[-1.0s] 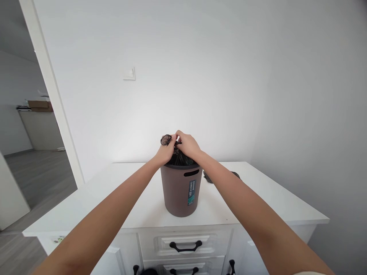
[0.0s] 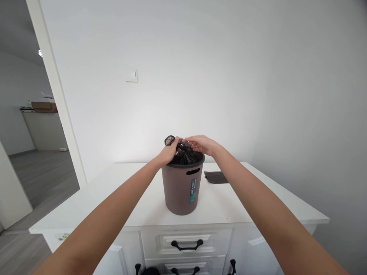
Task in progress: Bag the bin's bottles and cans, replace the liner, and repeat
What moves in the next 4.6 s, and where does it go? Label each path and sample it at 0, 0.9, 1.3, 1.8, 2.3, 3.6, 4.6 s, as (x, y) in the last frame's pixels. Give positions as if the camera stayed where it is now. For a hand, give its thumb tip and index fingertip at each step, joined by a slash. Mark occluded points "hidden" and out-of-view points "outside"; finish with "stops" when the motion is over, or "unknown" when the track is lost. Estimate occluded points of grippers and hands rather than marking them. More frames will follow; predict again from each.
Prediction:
left hand: (180, 136)/(185, 141) (182, 137)/(185, 149) (185, 137)/(189, 147) (187, 144)/(184, 148) (185, 143)/(188, 139) unknown
right hand: (183, 141)/(184, 142) (184, 151)/(181, 152) (184, 148)/(183, 140) (184, 149)/(182, 152) (186, 151)/(181, 143) (212, 150)/(207, 153) (185, 150)/(183, 152)

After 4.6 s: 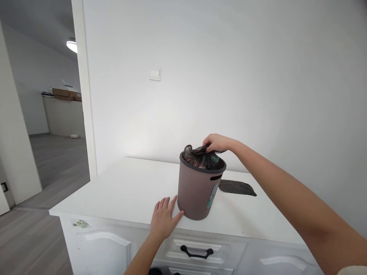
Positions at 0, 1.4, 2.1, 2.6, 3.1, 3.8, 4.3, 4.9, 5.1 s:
black trash bag with bottles and cans: (202, 158) hidden hidden (284, 203) stops
empty black bin liner: (237, 187) (237, 187) (237, 187) (239, 182) (245, 200) (274, 252) outside outside outside
left hand: (181, 211)/(177, 197) (183, 209)/(180, 199) (184, 207)/(181, 197) (183, 205)/(181, 196) (183, 207)/(180, 198) (182, 212)/(182, 203) outside outside (175, 274)/(190, 261)

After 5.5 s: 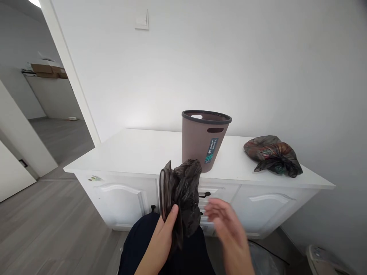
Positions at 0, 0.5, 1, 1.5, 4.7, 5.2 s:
mauve plastic waste bin: (204, 141) (204, 141) (204, 141) (204, 141) (201, 146) (207, 153)
empty black bin liner: (181, 199) (184, 203) (214, 203) (204, 190) hidden hidden
left hand: (175, 205)/(175, 196) (158, 196)/(163, 192) (194, 194)/(190, 199) (179, 164)/(180, 168) (185, 156)/(180, 144) (188, 167)/(183, 152)
right hand: (215, 218)/(215, 204) (205, 183)/(206, 192) (200, 192)/(201, 188) (223, 153)/(223, 157) unknown

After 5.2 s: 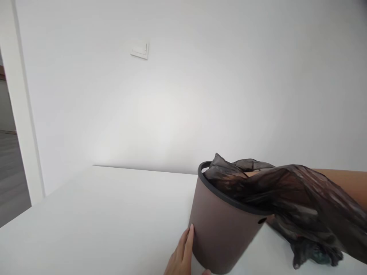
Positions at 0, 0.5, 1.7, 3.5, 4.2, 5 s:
mauve plastic waste bin: (227, 225) (235, 230) (235, 230) (240, 210) (252, 226) (252, 226)
black trash bag with bottles and cans: (313, 248) (313, 248) (313, 248) (329, 229) hidden hidden
empty black bin liner: hidden (343, 252) (238, 173) (284, 201) stops
left hand: (206, 272)/(192, 229) (233, 163)/(219, 156) (210, 154)/(205, 159) (238, 230)/(212, 204) outside outside

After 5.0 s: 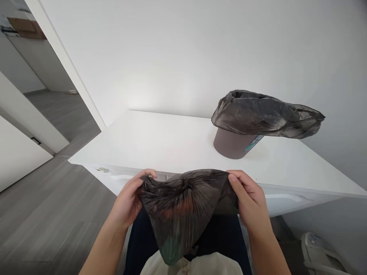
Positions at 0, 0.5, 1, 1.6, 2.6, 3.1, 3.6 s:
black trash bag with bottles and cans: (182, 208) (173, 202) (164, 113) (164, 144) (178, 147) (164, 138) (164, 138)
orange soda can: hidden hidden hidden hidden hidden (197, 159) (78, 132)
left hand: (150, 178)/(153, 176) (90, 174)/(108, 174) unknown
right hand: (230, 177)/(222, 177) (237, 150)/(229, 151) (222, 85)/(216, 89) (195, 133)/(187, 128) (162, 161)/(156, 152) (211, 154)/(203, 150) (172, 179)/(167, 166)

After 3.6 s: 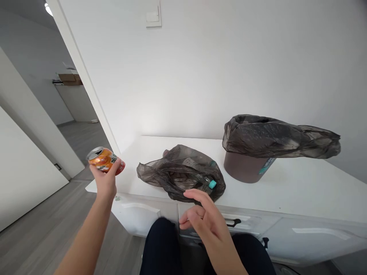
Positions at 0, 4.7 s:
orange soda can: (104, 160) (129, 155)
left hand: (121, 160)/(102, 156) (115, 168)/(101, 164)
right hand: (189, 211)/(183, 194) (148, 122)/(154, 113)

